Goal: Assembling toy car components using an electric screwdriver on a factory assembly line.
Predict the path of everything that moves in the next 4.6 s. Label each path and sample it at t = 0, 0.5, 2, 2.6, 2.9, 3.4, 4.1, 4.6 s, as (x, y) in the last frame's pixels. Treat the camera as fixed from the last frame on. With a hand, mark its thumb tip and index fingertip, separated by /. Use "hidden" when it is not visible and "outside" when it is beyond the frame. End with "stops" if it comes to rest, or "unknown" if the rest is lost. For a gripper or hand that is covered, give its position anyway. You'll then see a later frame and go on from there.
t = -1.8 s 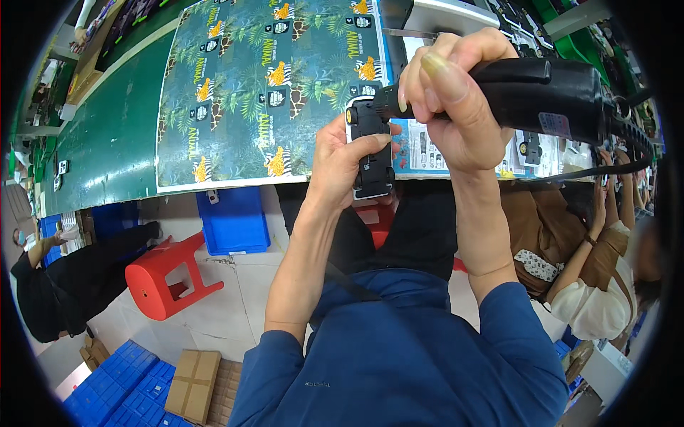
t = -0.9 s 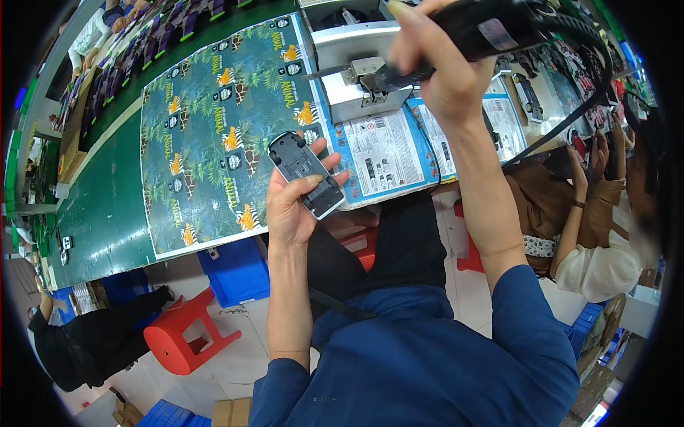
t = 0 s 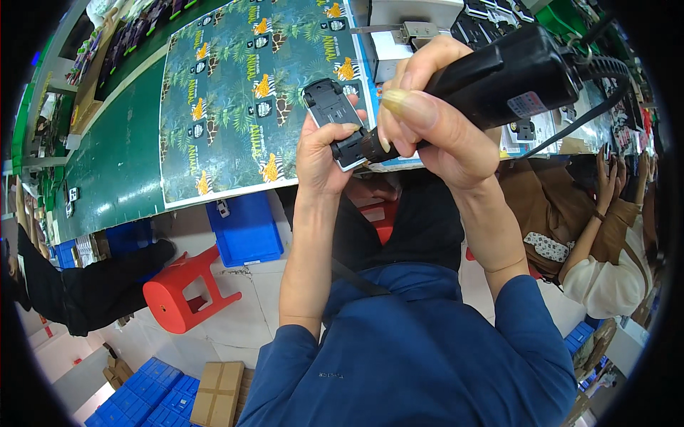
black electric screwdriver: (476, 94) (449, 74) (602, 201) (631, 228) (631, 211) (505, 6) (512, 36) (487, 44)
white toy car with black chassis: (337, 123) (316, 115) hidden hidden (59, 217) stops
white toy car with black chassis: (524, 126) (524, 126) (524, 126) (536, 122) (528, 132) (396, 136) (389, 133) (390, 133)
left hand: (346, 130)/(337, 94) (344, 120)/(350, 88) (409, 122)/(410, 109) (518, 119)/(490, 93) (509, 134)/(500, 106) (374, 117)/(375, 105) (393, 118)/(388, 103) (398, 126)/(394, 106)
right hand: (396, 107)/(399, 90) (355, 120)/(386, 101) (603, 230)/(598, 190) (607, 255)/(614, 216) (631, 233)/(631, 197) outside (472, 1)/(465, 6) (406, 40)/(416, 36)

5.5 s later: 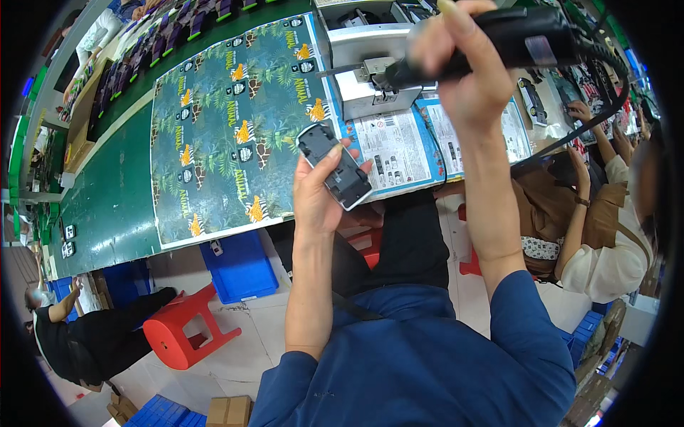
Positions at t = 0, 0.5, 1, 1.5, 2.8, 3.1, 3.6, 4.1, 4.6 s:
black electric screwdriver: (486, 45) (405, 28) (455, 123) (438, 119) (558, 163) (607, 205) (598, 180) (446, 30) (419, 50)
white toy car with black chassis: (335, 167) (335, 167) (336, 164) (333, 165) (121, 186) stops
white toy car with black chassis: (481, 135) (481, 135) (481, 135) (481, 135) (481, 135) (481, 135) (469, 145) (345, 168) (354, 168)
left hand: (337, 156)/(329, 135) (334, 168)/(325, 135) (341, 168)/(333, 133) (330, 165)/(332, 132) (345, 192)/(338, 175) (469, 133)/(437, 115) (473, 150)/(454, 128) (333, 148)/(338, 140) (356, 152)/(357, 139)
right hand: (460, 11)/(445, 16) (352, 3)/(370, 20) (393, 138)/(397, 129) (358, 158)/(380, 142) (574, 173)/(555, 150) (611, 227)/(604, 197) (616, 190)/(600, 166) (376, 5)/(391, 24) (372, 41)/(379, 48)

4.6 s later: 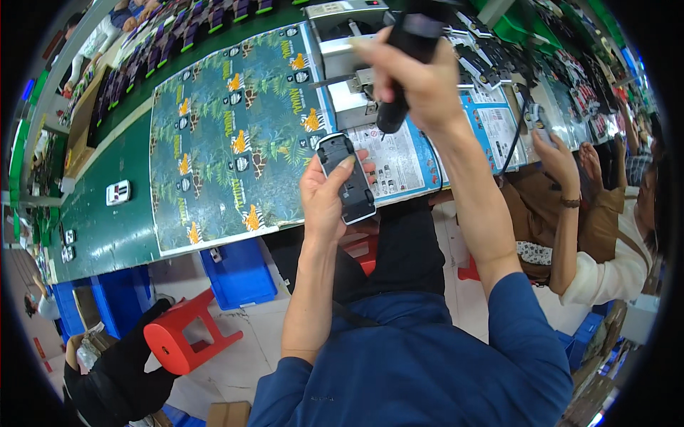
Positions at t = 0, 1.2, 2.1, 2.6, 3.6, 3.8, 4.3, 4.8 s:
black electric screwdriver: (408, 59) (418, 107) (446, 44) (465, 108) (435, 132) (424, 138) (490, 182) (510, 168)
white toy car with black chassis: (346, 177) (351, 184) (337, 173) (336, 169) (332, 167) (325, 171) (175, 177) (109, 199)
left hand: (349, 161)/(350, 148) (359, 166)/(358, 151) (349, 177)/(335, 142) (347, 169)/(332, 138) (335, 164)/(335, 134) (327, 166)/(328, 142) (201, 182)/(184, 156) (140, 199)/(121, 187)
right hand: (361, 52)/(368, 58) (326, 128)/(356, 119) (382, 22)/(401, 33) (426, 96)/(417, 102) (355, 170)/(378, 153) (360, 175)/(375, 159) (515, 200)/(496, 171) (536, 170)/(517, 147)

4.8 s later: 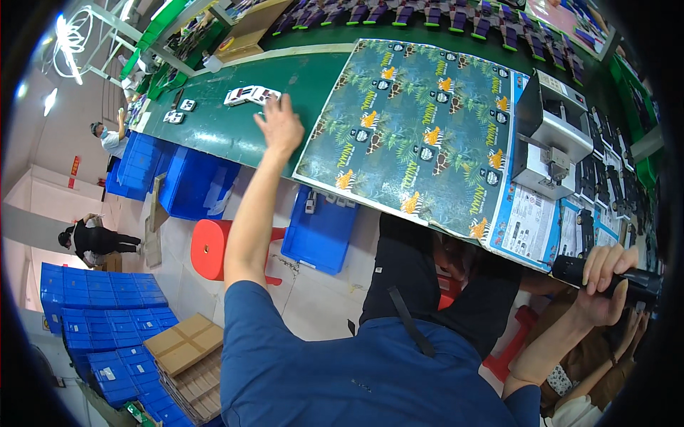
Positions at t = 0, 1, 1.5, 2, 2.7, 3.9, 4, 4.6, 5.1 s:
black electric screwdriver: (609, 280) (611, 285) (613, 298) (608, 305) (599, 285) (594, 279) (589, 277) (599, 315) (593, 294)
white toy car with black chassis: (239, 96) (239, 96) (239, 96) (239, 96) (239, 96) (221, 130) (265, 125) (327, 118) (322, 118)
white toy car with black chassis: (265, 97) (240, 92) (314, 110) (389, 141) (234, 94) stops
left hand: (295, 117)/(283, 96) (264, 92)/(239, 85) (330, 127)/(311, 92) (376, 152)/(381, 122) (267, 125)/(238, 105) (225, 146)/(220, 140) (265, 146)/(264, 121) (286, 136)/(290, 95) (309, 123)/(328, 105)
right hand: (621, 289)/(618, 269) (629, 286)/(625, 280) (638, 301)/(635, 292) (634, 310)/(630, 301) (626, 283)/(624, 279) (627, 264)/(622, 266) (625, 266)/(621, 263) (625, 326)/(625, 314) (616, 303)/(615, 289)

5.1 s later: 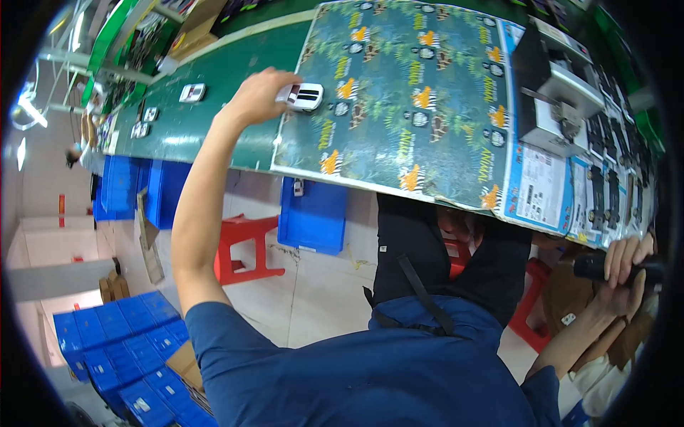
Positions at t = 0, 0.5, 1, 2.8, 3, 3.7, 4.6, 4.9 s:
black electric screwdriver: (618, 268) (625, 198) (625, 175) (628, 137) stops
white toy car with black chassis: (296, 96) (426, 151) (455, 160) (467, 164) (470, 165) (473, 168) (470, 26) (469, 27)
left hand: (282, 104)/(300, 81) (405, 136)/(445, 124) (432, 129)/(481, 136) (435, 128)/(489, 144) (430, 127)/(483, 140) (431, 129)/(486, 144) (480, 41)/(466, 21) (459, 25)/(443, 3)
right hand: (638, 276)/(636, 260) (625, 187)/(628, 161) (611, 184)/(616, 164) (494, 196)/(508, 169) (496, 183)/(505, 157) (504, 179)/(510, 153) (598, 225)/(609, 214) (586, 203)/(602, 193)

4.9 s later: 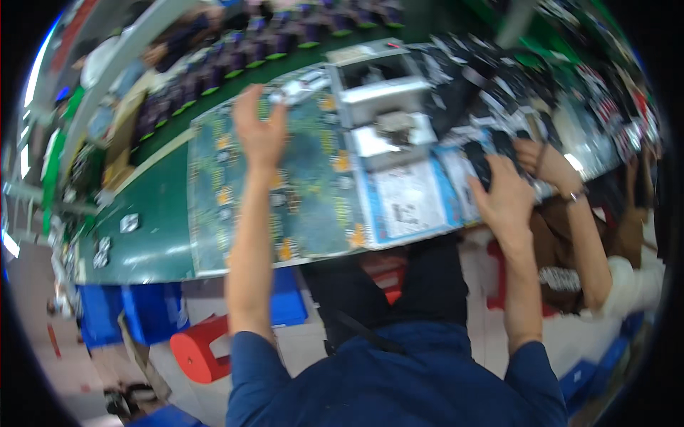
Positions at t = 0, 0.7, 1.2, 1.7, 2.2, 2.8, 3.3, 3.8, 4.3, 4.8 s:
black electric screwdriver: (462, 91) (462, 91) (462, 91) (462, 91) (472, 96) (449, 93) (407, 86) (456, 151) (444, 159) (480, 145)
white toy car with black chassis: (479, 164) (453, 200) (375, 236) (383, 233) (358, 217) (377, 216) (377, 214) (379, 216) (380, 220) (369, 213)
left hand: (280, 102)/(261, 90) (437, 216)/(440, 198) (374, 222)/(385, 209) (389, 223)/(392, 210) (357, 199)/(364, 186) (380, 199)/(384, 187) (382, 198)/(384, 187) (387, 201)/(387, 185) (389, 205)/(390, 190) (369, 197)/(370, 179)
right hand: (477, 180)/(491, 160) (451, 215)/(466, 199) (387, 208)/(389, 192) (386, 205)/(380, 204) (442, 82)/(444, 75) (390, 82)/(404, 83) (354, 78)/(374, 89) (415, 141)/(416, 140) (387, 174)/(397, 167) (468, 126)/(460, 116)

